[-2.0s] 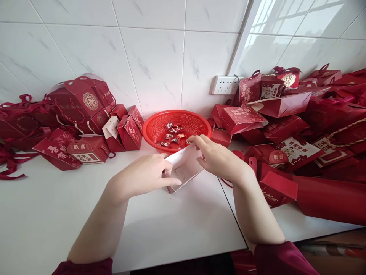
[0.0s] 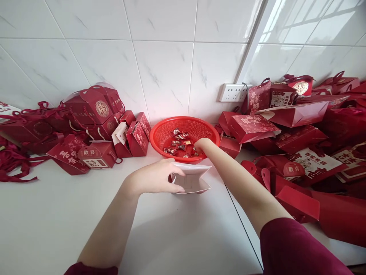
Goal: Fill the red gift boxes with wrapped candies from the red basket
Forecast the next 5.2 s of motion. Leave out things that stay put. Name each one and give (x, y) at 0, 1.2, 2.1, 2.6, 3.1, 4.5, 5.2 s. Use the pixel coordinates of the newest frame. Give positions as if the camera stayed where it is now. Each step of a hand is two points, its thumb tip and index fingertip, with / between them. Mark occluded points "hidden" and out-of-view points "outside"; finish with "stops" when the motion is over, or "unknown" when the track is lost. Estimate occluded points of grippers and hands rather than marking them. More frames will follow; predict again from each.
red tapered gift box with oval window: (190, 180) (191, 176) (195, 184) (195, 178) (197, 186) (192, 176) (195, 178)
red candy packet with white dots: hidden (207, 146) (195, 194) (196, 185) (193, 187) hidden hidden
left hand: (185, 192)/(186, 184) (189, 178)/(185, 179) (191, 198)/(179, 189) (190, 187)/(179, 188) (192, 195)/(179, 196) (190, 178)/(179, 183) (196, 157)/(194, 155)
right hand: (194, 153)/(195, 151) (212, 149)/(207, 142) (204, 178)/(200, 174) (207, 165)/(216, 173) (192, 156)/(192, 157) (197, 153)/(187, 146) (207, 141)/(196, 149)

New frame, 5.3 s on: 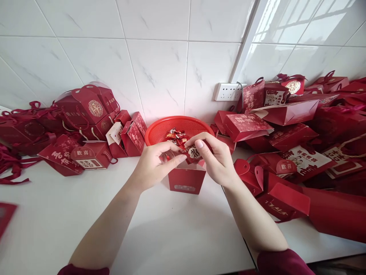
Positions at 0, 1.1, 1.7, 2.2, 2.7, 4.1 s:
red tapered gift box with oval window: (186, 178) (187, 175) (194, 186) (189, 188) (197, 208) (200, 199)
red candy packet with white dots: hidden hidden hidden (192, 191) (194, 204) hidden
red candy with round cream label: (193, 154) (212, 144) (217, 147) hidden hidden hidden
left hand: (187, 157)/(186, 156) (184, 175)/(187, 166) (190, 186)/(184, 184) (174, 196)/(182, 190) (180, 220)/(175, 216) (182, 201)/(192, 204)
right hand: (196, 141)/(187, 148) (218, 133)/(218, 125) (224, 135)/(222, 133) (193, 168)/(191, 172) (205, 159)/(203, 160) (184, 161)/(181, 162)

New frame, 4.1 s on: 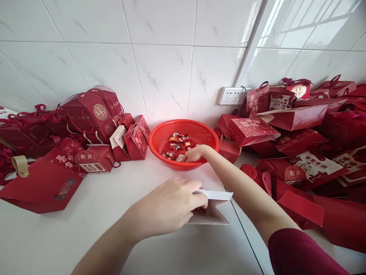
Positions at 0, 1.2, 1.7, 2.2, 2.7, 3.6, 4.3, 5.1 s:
red tapered gift box with oval window: (209, 208) (188, 176) (188, 176) (188, 186) (189, 189) (188, 178) stops
left hand: (190, 209)/(201, 213) (172, 158)/(182, 150) (172, 160)/(178, 165) (165, 186)/(176, 195) (169, 187)/(180, 199) (183, 153)/(184, 154) (189, 157)/(195, 151) (187, 161)/(189, 163)
right hand: (189, 165)/(185, 166) (180, 157)/(183, 160) (186, 148)/(185, 152) unknown

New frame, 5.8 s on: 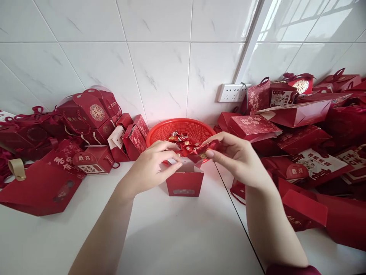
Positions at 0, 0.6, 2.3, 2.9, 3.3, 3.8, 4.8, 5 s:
red tapered gift box with oval window: (185, 180) (190, 185) (197, 194) (195, 187) (195, 186) (188, 183) (193, 187) (194, 188)
red candy with round cream label: hidden (182, 193) (189, 201) hidden hidden hidden hidden hidden
shiny red and gold candy packet: (205, 151) (219, 150) (221, 211) hidden hidden hidden hidden hidden
left hand: (181, 163)/(182, 165) (175, 185)/(177, 195) (194, 207)/(176, 194) (187, 178)/(179, 178) (188, 180)/(185, 171) (180, 171)/(176, 175) (188, 197)/(193, 184) (189, 200)/(192, 187)
right hand: (207, 152)/(203, 148) (225, 151)/(224, 144) (230, 215)/(224, 216) (210, 169)/(207, 171) (205, 176)/(199, 167) (198, 169)/(195, 173) (191, 163)/(188, 164) (187, 167)/(184, 167)

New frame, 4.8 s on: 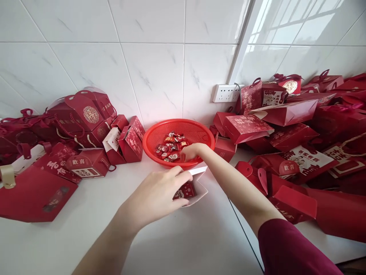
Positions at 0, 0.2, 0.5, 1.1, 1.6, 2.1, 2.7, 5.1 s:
red tapered gift box with oval window: (190, 187) (193, 188) (194, 188) (194, 189) (193, 182) (183, 182) (182, 184) (111, 164)
left hand: (186, 198)/(190, 184) (187, 200)/(189, 187) (189, 200)/(193, 185) (185, 201)/(194, 186) (184, 186)/(201, 173) (178, 172)/(176, 178) (178, 173)/(171, 179) (107, 154)/(97, 160)
right hand: (188, 163)/(186, 165) (184, 167)/(182, 167) (179, 167)/(178, 169) (171, 163)/(164, 165) (167, 156)/(165, 157) (190, 182)/(179, 167) (190, 172)/(183, 176) (264, 157)/(260, 152)

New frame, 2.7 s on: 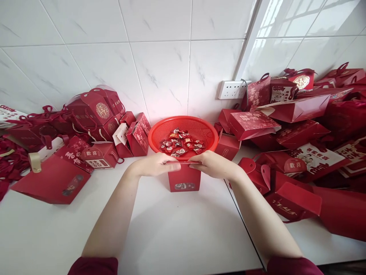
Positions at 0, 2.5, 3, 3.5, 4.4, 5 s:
red tapered gift box with oval window: (185, 176) (120, 156) stops
small red gift box with cord handles: (254, 174) (254, 174) (252, 177) (221, 182) (175, 205) (180, 179)
left hand: (181, 165)/(174, 171) (117, 146)/(107, 151) (121, 136)/(113, 132) unknown
right hand: (193, 164)/(186, 168) (266, 151)/(263, 148) (267, 159)/(249, 157) (222, 156)/(236, 164) (186, 184)/(198, 191) (187, 180)/(195, 181)

